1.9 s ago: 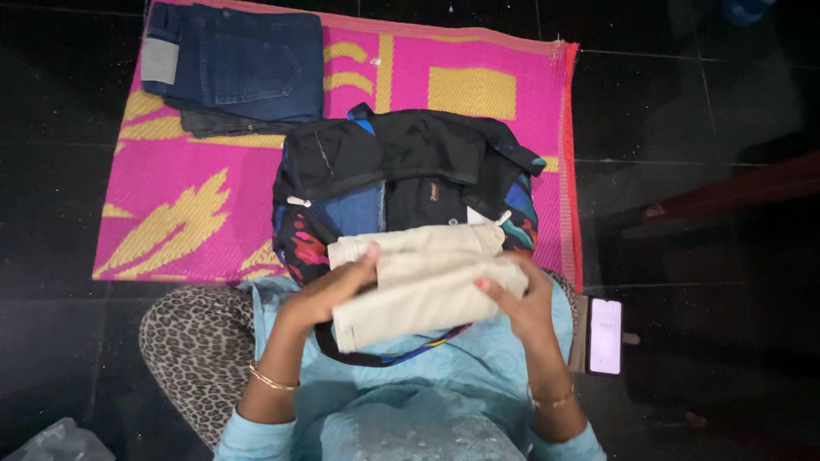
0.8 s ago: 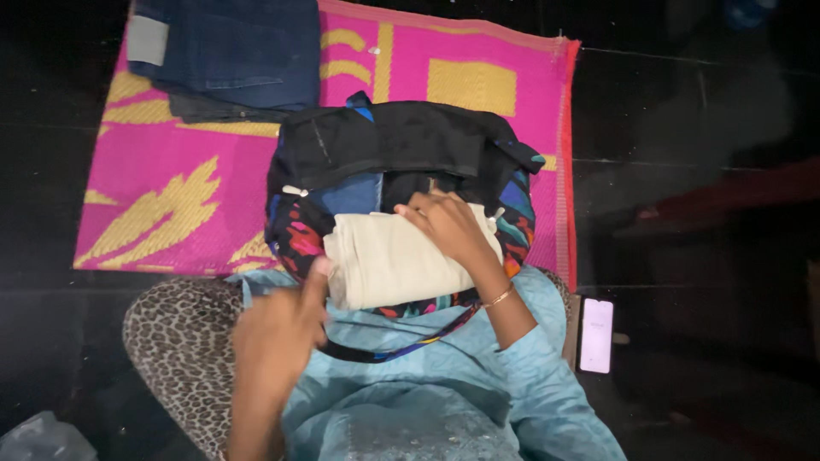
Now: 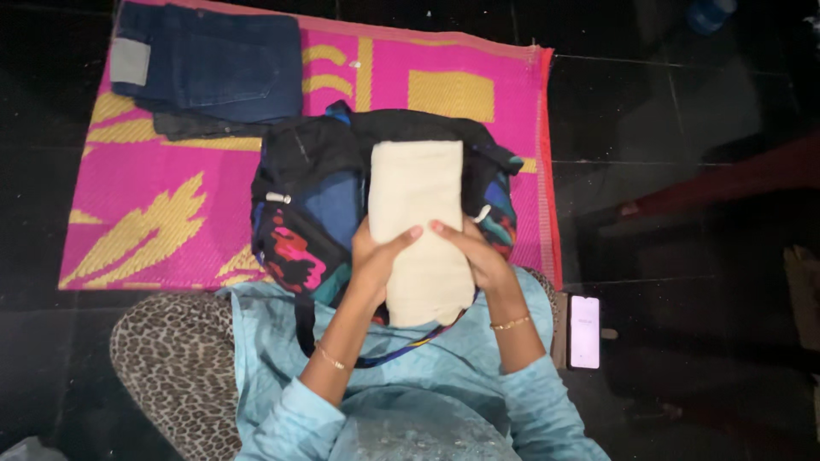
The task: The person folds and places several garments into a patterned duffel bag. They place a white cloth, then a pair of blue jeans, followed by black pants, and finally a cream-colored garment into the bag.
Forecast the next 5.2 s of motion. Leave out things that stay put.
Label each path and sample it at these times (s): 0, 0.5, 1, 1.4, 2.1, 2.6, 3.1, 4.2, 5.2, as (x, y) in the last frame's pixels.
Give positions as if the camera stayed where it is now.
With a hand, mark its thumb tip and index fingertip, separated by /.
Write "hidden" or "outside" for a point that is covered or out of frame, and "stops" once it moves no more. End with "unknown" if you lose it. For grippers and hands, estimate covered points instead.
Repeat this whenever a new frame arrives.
folded cream trousers: (420, 228) (425, 250) (437, 231) (441, 257) (364, 273) (426, 246) (428, 277) (443, 207) (478, 205)
left hand: (423, 230)/(411, 208) (416, 202)/(413, 188) (434, 277)/(396, 228) (424, 293)/(408, 249) (362, 291)/(349, 254) (426, 253)/(420, 227) (424, 280)/(428, 259) (438, 186)/(436, 176) (480, 206)/(451, 182)
right hand: (438, 226)/(428, 210) (439, 253)/(437, 218) (453, 231)/(455, 210) (455, 258)/(461, 226) (461, 269)/(475, 275) (488, 239)/(479, 212) (523, 178)/(522, 161) (483, 245)/(493, 241) (453, 322)/(461, 306)

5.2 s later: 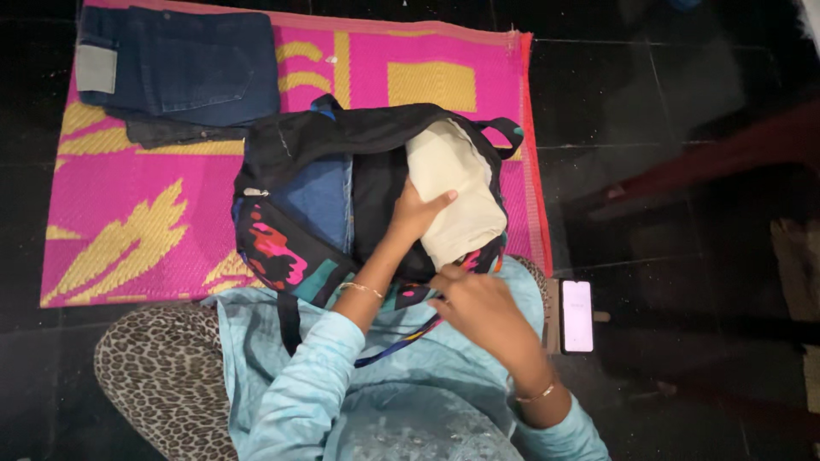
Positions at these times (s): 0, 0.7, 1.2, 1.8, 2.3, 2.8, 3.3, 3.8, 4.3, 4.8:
folded cream trousers: (455, 192) (441, 199) (458, 190) (453, 201) (445, 182) (453, 182) (459, 190) (455, 196) (457, 198) (454, 219)
left hand: (456, 193)/(427, 171) (452, 243)/(467, 228) (472, 155)/(432, 127) (466, 168)/(448, 156) (478, 193)/(470, 149) (417, 172)/(412, 155) (407, 180)/(389, 161) (411, 182)/(396, 163) (478, 184)/(468, 155) (470, 195)/(456, 161)
right hand: (435, 309)/(442, 293) (459, 244)/(481, 264) (487, 127)/(486, 117) (484, 141)/(488, 131) (476, 145)/(479, 136) (421, 198)/(427, 170) (431, 232)/(424, 169) (426, 227)/(423, 171) (421, 237)/(426, 202) (437, 292)/(453, 291)

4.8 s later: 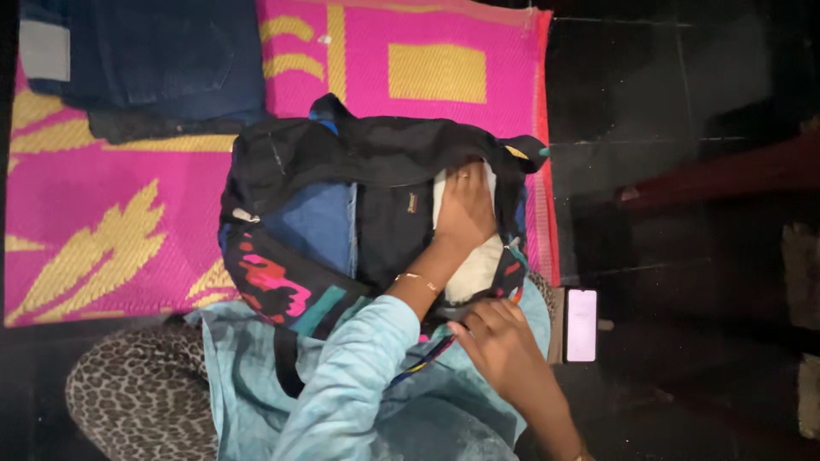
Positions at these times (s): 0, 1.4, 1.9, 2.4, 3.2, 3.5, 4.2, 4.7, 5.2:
folded cream trousers: (469, 233) (468, 211) stops
dark blue jeans with pale patch: (146, 54) (146, 54) (146, 54) (146, 54) (146, 54) (146, 54) (301, 49) (409, 276) (422, 293)
left hand: (487, 204)/(474, 165) (424, 198)/(416, 165) (416, 217)/(413, 191) (375, 199)/(357, 158) (238, 104)/(241, 100) (277, 105)/(260, 69) (272, 167)/(297, 134) outside/(471, 432) (383, 306)/(368, 255)
right hand: (451, 328)/(468, 326) (422, 183)/(432, 159) (415, 177)/(431, 147) (362, 210)/(367, 167) (334, 234)/(349, 182) (336, 234)/(348, 183) (343, 237)/(350, 188) (458, 282)/(444, 257) (492, 329)/(499, 292)

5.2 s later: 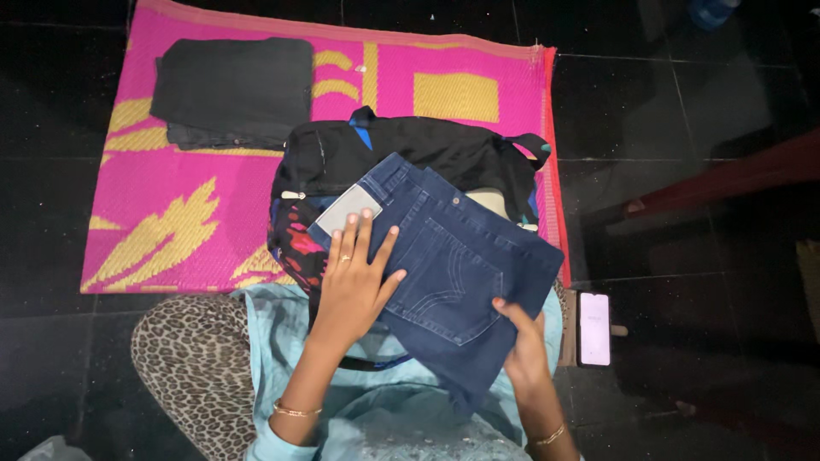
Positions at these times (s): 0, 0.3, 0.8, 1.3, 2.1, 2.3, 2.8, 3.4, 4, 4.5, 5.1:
dark blue jeans with pale patch: (438, 266) (533, 238) (458, 308) (456, 303) (448, 265) (409, 218) (420, 225) (427, 230) (422, 277) (413, 238) (415, 231)
left hand: (405, 271)/(394, 227) (396, 283)/(390, 242) (353, 312)/(400, 272) (366, 340)/(400, 319) (371, 325)/(384, 324) (279, 249)/(305, 217) (422, 178)/(411, 139) (424, 174)/(423, 157) (437, 395)/(470, 362) (428, 310)/(450, 282) (417, 160)/(414, 141)
right hand: (500, 300)/(507, 274) (586, 261)/(616, 252) (472, 388)/(426, 345) (466, 406)/(440, 365) (505, 304)/(525, 271) (484, 253)/(502, 226) (530, 295)/(530, 284) (492, 337)/(491, 333) (501, 328)/(503, 305) (466, 345)/(476, 303) (466, 273)/(506, 246)

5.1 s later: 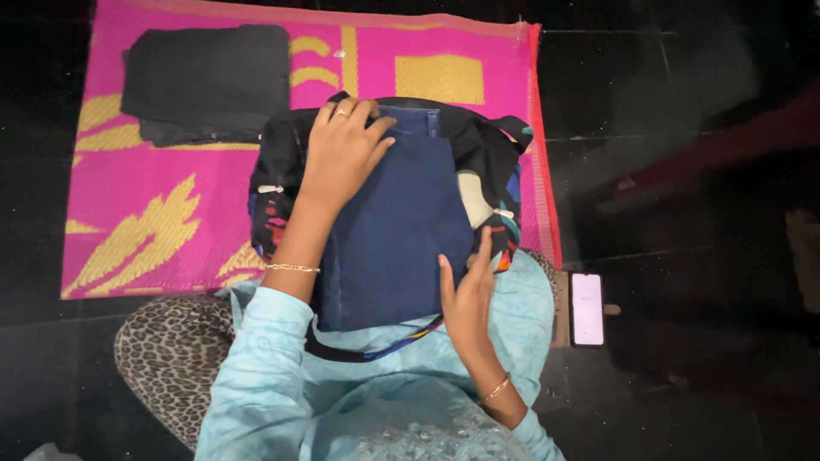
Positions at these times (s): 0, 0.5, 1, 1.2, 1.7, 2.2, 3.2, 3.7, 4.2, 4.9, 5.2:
dark blue jeans with pale patch: (391, 218) (391, 219) (435, 299) (436, 295) (418, 241) (409, 240) (421, 235) (484, 258) (446, 287) (415, 292) (422, 300)
left hand: (389, 142)/(385, 121) (387, 136)/(380, 122) (409, 253)/(415, 237) (418, 280)/(423, 268) (324, 251)/(355, 225) (359, 259)/(338, 239) (391, 297)/(408, 301) (452, 327)/(411, 233) (423, 289)/(414, 250) (398, 211)/(391, 205) (416, 207)/(390, 169)
right hand: (447, 259)/(487, 229) (407, 303)/(389, 274) (487, 377)/(448, 350) (486, 370)/(444, 334) (429, 197)/(447, 173) (401, 203)/(402, 180) (393, 235)/(400, 194) (516, 294)/(511, 259) (476, 269)/(472, 241) (456, 261)/(441, 240) (447, 251)/(434, 251)

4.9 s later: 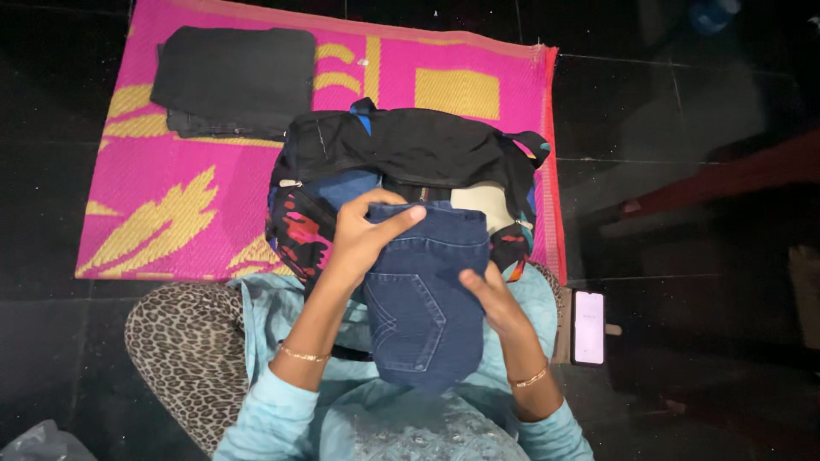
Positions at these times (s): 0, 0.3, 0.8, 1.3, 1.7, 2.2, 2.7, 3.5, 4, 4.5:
dark blue jeans with pale patch: (427, 295) (431, 305) (424, 258) (429, 308) (446, 263) (419, 193) (407, 207) (413, 201) (413, 202) (411, 195)
left hand: (417, 213)/(410, 209) (435, 210)/(413, 174) (437, 181)/(408, 174) (421, 190)/(411, 191) (406, 139)/(405, 135) (425, 114)/(417, 111) (437, 103)/(432, 96) (450, 208)/(435, 176) (462, 214)/(452, 174) (450, 197)/(440, 147)
right hand: (466, 268)/(452, 248) (458, 258)/(444, 259) (440, 247)/(423, 204) (449, 319)/(447, 256) (464, 283)/(500, 212) (428, 197)/(462, 144) (419, 222)/(453, 172) (418, 317)/(434, 279) (407, 326)/(398, 306) (397, 328)/(406, 308)

